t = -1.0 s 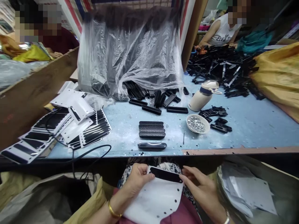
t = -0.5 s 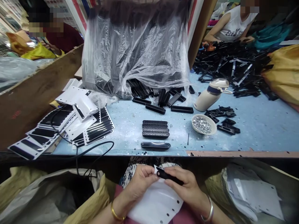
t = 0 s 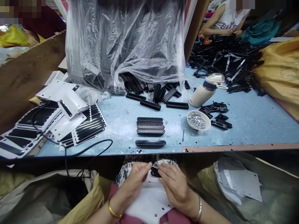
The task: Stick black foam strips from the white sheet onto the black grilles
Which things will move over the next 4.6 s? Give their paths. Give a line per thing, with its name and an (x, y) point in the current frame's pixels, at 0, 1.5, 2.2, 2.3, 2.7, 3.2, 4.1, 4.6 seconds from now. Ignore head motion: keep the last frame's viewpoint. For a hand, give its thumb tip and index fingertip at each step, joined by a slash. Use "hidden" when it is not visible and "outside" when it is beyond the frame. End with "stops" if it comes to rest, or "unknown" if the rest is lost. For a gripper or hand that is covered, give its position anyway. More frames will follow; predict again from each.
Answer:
white backing sheet with black dots: (152, 199) (154, 165) stops
black foam strip: (156, 172) (149, 133) (150, 133) (149, 132) (146, 133) stops
left hand: (153, 164)/(146, 177) (141, 131)/(139, 139) (135, 134)/(138, 131) (135, 134)/(138, 130) (135, 135)/(137, 131) (135, 134)/(137, 131) (136, 133)/(140, 132) (137, 133)/(141, 132)
right hand: (165, 179)/(156, 172) (162, 135)/(156, 132) (163, 132)/(160, 132) (162, 133)/(159, 131) (157, 133)/(154, 132) stops

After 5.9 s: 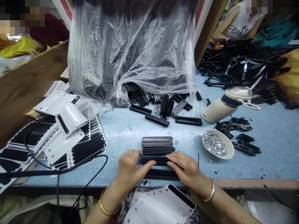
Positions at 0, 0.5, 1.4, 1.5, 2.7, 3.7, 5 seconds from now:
black foam strip: (156, 159) (160, 160) (157, 160) (157, 160) (162, 160) (163, 161) (163, 163)
black grille: (156, 160) (160, 160) (157, 160) (157, 160) (162, 160) (163, 162) (163, 164)
thin dark pin tool: (199, 159) (199, 159) (199, 159) (199, 159) (199, 159) hidden (187, 163)
left hand: (152, 161)/(143, 158) (159, 158)/(143, 161) (147, 161)/(147, 159) (148, 160)/(148, 160) (165, 159)/(150, 158) (160, 158)/(151, 161) (148, 163)/(152, 161)
right hand: (170, 162)/(164, 157) (170, 162)/(164, 158) (170, 162)/(164, 159) (170, 162)/(164, 159) (170, 162)/(164, 159) (180, 159)/(174, 156) (191, 163)/(185, 167)

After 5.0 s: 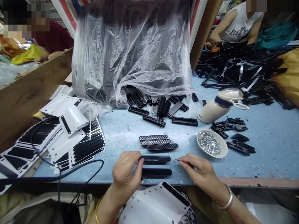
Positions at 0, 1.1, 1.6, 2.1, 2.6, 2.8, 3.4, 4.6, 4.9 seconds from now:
black foam strip: (155, 159) (155, 159) (153, 158) (154, 159) (151, 159) (148, 157) (153, 157) stops
left hand: (141, 159)/(145, 157) (162, 160)/(166, 161) (162, 158)/(166, 162) (162, 159)/(166, 160) (137, 160)/(143, 159) (137, 160)/(143, 161) (139, 160)/(145, 161) stops
right hand: (182, 160)/(178, 163) (171, 157)/(172, 164) (189, 157)/(180, 154) (167, 157)/(170, 163) (164, 156)/(168, 162) (160, 154)/(164, 163) (163, 153)/(168, 162) (168, 154)/(173, 161) (168, 153)/(173, 162)

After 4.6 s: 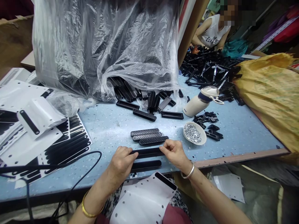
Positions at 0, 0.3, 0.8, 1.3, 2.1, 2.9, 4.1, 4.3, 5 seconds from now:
white backing sheet with black dots: (145, 198) (145, 198) (145, 198) (145, 198) (140, 207) (93, 106) stops
white sheet full of black foam strips: (68, 144) (68, 144) (68, 144) (68, 144) (68, 144) (68, 144) (84, 174) (87, 180) (83, 182)
left hand: (133, 155)/(140, 155) (134, 155)/(140, 155) (134, 155)/(140, 155) (133, 155)/(139, 156) outside/(138, 211) outside/(4, 109) (70, 223)/outside outside outside
right hand: (161, 147)/(165, 153) (161, 146)/(166, 153) (160, 147)/(164, 149) (154, 146)/(158, 154) (164, 223)/(153, 222) (96, 148)/(99, 147) (98, 184)/(94, 176) (102, 193)/(102, 186) (88, 222)/(80, 221)

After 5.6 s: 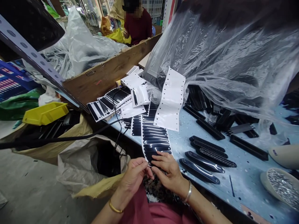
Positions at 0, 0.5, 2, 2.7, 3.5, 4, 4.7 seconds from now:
black foam strip: (204, 162) (204, 162) (206, 159) (198, 164) stops
black grille: (204, 162) (204, 162) (206, 160) (198, 165) stops
black grille: (215, 157) (215, 157) (215, 157) (213, 154) (202, 155) stops
white sheet full of black foam strips: (156, 140) (155, 140) (151, 133) stops
black foam strip: (152, 164) (169, 154) outside (271, 155) (225, 146) (222, 144) (222, 144)
left hand: (150, 163)/(149, 169) (148, 162)/(147, 168) (204, 149)/(201, 144) (199, 151)/(199, 147) (193, 148)/(196, 147) stops
right hand: (154, 167)/(151, 163) (166, 149)/(162, 153) (257, 175)/(251, 169) (248, 167)/(241, 161) (220, 159)/(214, 158) stops

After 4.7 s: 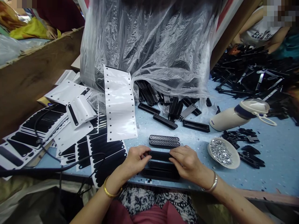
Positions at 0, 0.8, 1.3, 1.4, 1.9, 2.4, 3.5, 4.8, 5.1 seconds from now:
white sheet full of black foam strips: (106, 154) (106, 154) (106, 154) (106, 154) (106, 154) (106, 154) (106, 154) (110, 165) (107, 158)
left hand: (150, 156)/(153, 151) (150, 156)/(153, 152) (150, 156)/(153, 152) (150, 156)/(153, 152) (151, 156)/(153, 152) (151, 154)/(154, 149) (152, 154)/(156, 155) (95, 204)/(99, 197) (93, 203)/(97, 203)
right hand: (172, 156)/(168, 157) (171, 157)/(169, 159) (172, 157)/(170, 158) (172, 157)/(169, 158) (171, 156)/(169, 159) (170, 156)/(169, 159) (174, 159)/(168, 154) (110, 201)/(108, 194) (95, 197)/(92, 192)

